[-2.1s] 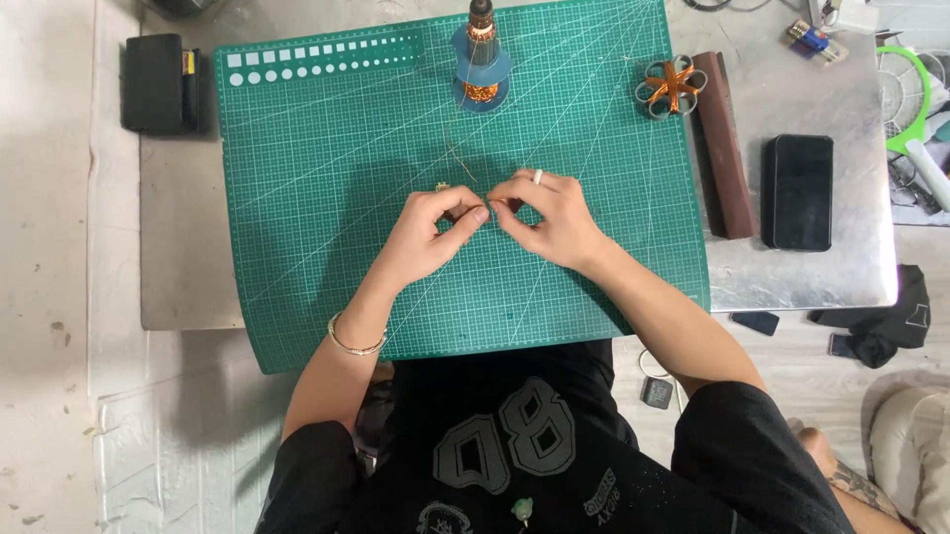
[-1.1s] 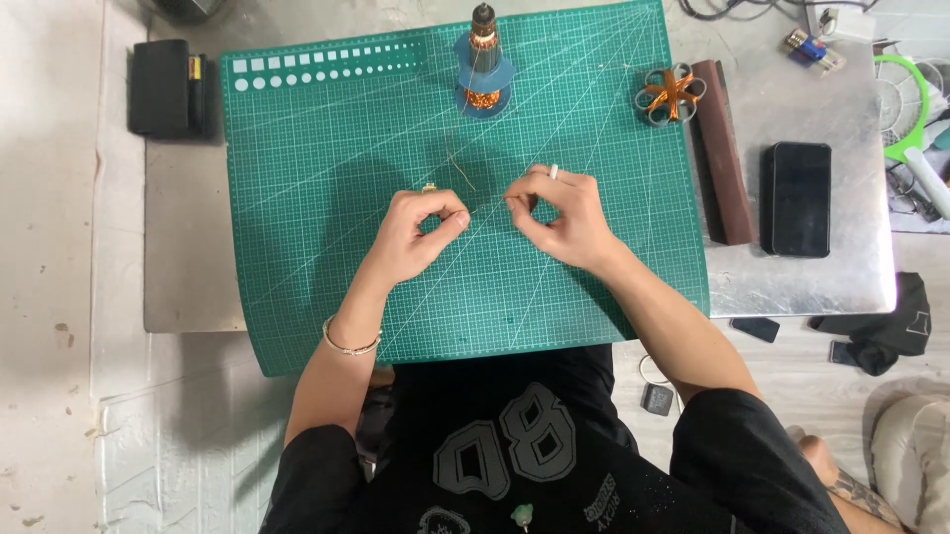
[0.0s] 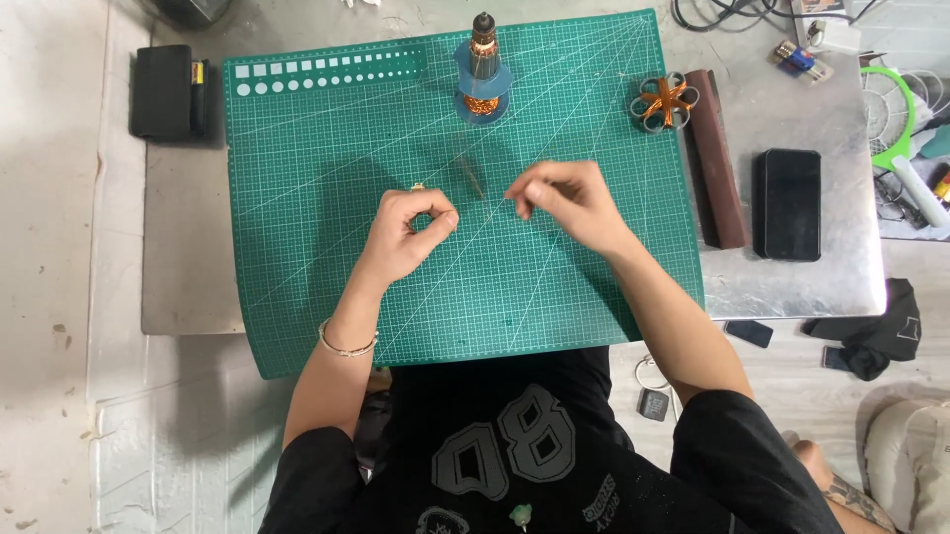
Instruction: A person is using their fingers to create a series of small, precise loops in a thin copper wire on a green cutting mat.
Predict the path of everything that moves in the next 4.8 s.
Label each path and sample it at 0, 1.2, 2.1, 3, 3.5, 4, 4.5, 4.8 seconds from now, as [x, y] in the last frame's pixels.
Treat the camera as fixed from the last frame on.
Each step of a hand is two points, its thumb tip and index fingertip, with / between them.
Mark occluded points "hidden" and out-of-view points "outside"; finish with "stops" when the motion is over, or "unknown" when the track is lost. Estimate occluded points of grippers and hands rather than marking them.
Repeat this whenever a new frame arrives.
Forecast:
thin copper wire: [478, 190] [507, 196] [494, 181] [469, 186] [460, 179] [451, 175] stops
left hand: [457, 212]/[455, 235] [451, 236]/[445, 255] [482, 221]/[484, 216] [480, 214]/[484, 206] [479, 213]/[483, 206] [478, 212]/[482, 208] [482, 223]/[486, 213] [477, 226]/[484, 219]
right hand: [523, 183]/[508, 199] [529, 170]/[527, 183] [493, 216]/[485, 213] [491, 217]/[484, 227] [494, 213]/[484, 210] stops

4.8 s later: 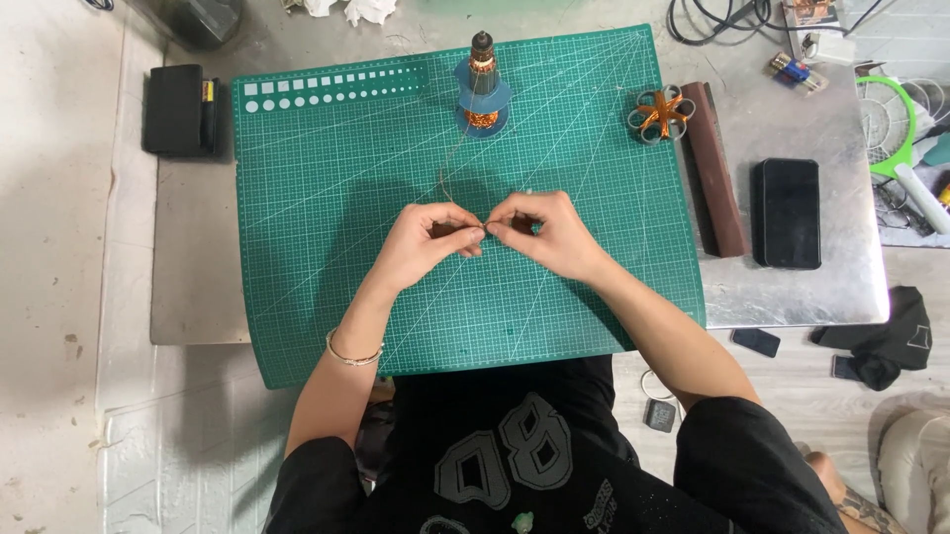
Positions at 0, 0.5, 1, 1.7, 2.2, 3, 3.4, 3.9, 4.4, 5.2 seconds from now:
thin copper wire: [448, 194] [449, 190] [451, 188] [476, 197] [472, 202] [456, 192] [486, 200] [470, 208] [471, 204] [486, 200]
right hand: [494, 228]/[484, 226] [492, 228]/[482, 229] [490, 233]/[482, 223] [497, 227]/[487, 218] [501, 225]/[492, 220] [501, 224]/[492, 219] [509, 221]/[497, 221] [507, 232]/[495, 229] [503, 254]/[501, 264] [493, 226]/[489, 227]

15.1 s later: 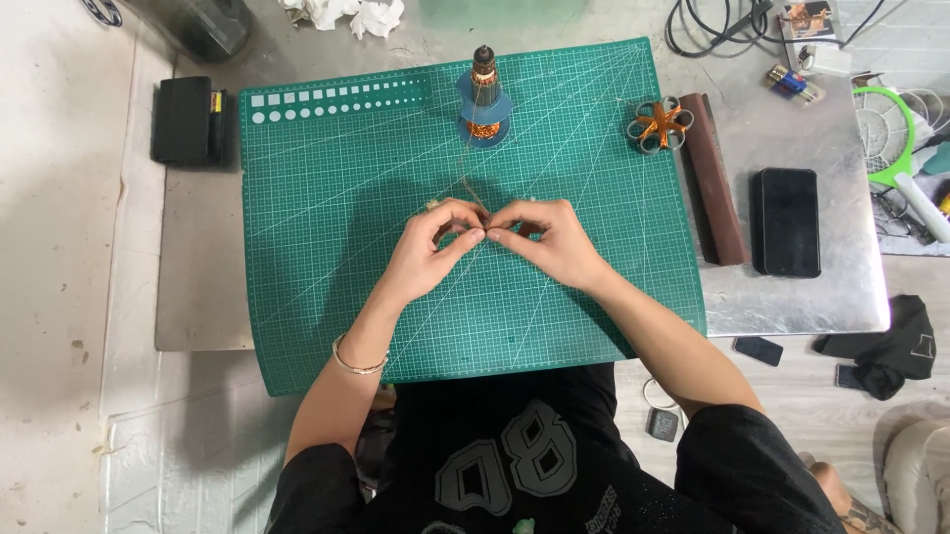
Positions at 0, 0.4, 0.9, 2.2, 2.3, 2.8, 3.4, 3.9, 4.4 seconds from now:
thin copper wire: [478, 199] [485, 197] [497, 204] [495, 227] [495, 229] [458, 197] [459, 197] [460, 205] [457, 205]
right hand: [491, 234]/[481, 228] [492, 233]/[488, 231] [478, 258]/[467, 254] [512, 237]/[518, 258] [510, 241]/[516, 260] [493, 240]/[483, 238] [498, 236]/[493, 236] stops

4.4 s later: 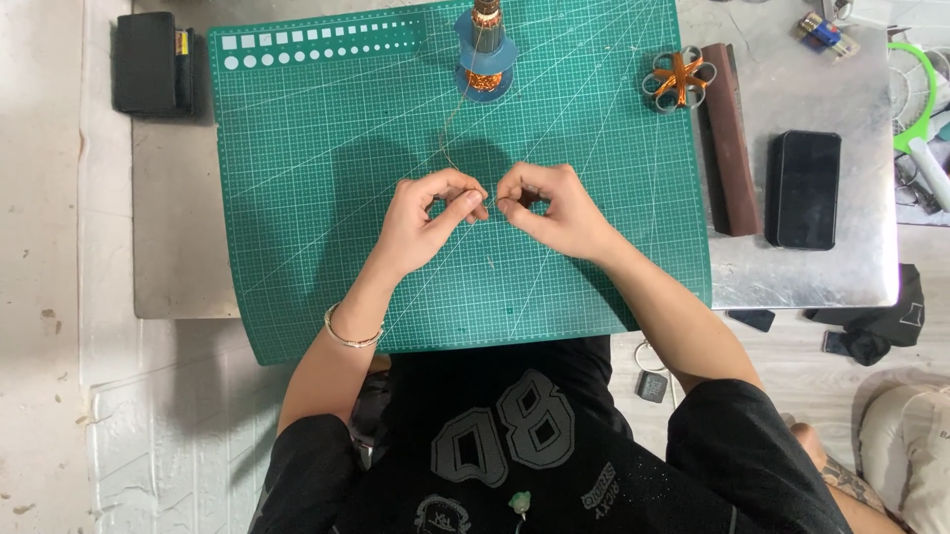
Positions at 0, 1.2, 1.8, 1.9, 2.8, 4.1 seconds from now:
thin copper wire: [456, 166] [466, 162] [477, 162] [479, 164] [486, 169] [449, 134]
left hand: [478, 194]/[487, 202] [481, 210]/[490, 194] [486, 214]/[495, 192] [488, 214]/[497, 191] [470, 191]/[508, 198] [476, 192]/[481, 202]
right hand: [504, 204]/[496, 206] [497, 202]/[492, 208] [492, 215]/[496, 215] [490, 216]/[499, 216] [502, 219]/[501, 215] [544, 187]/[538, 192]

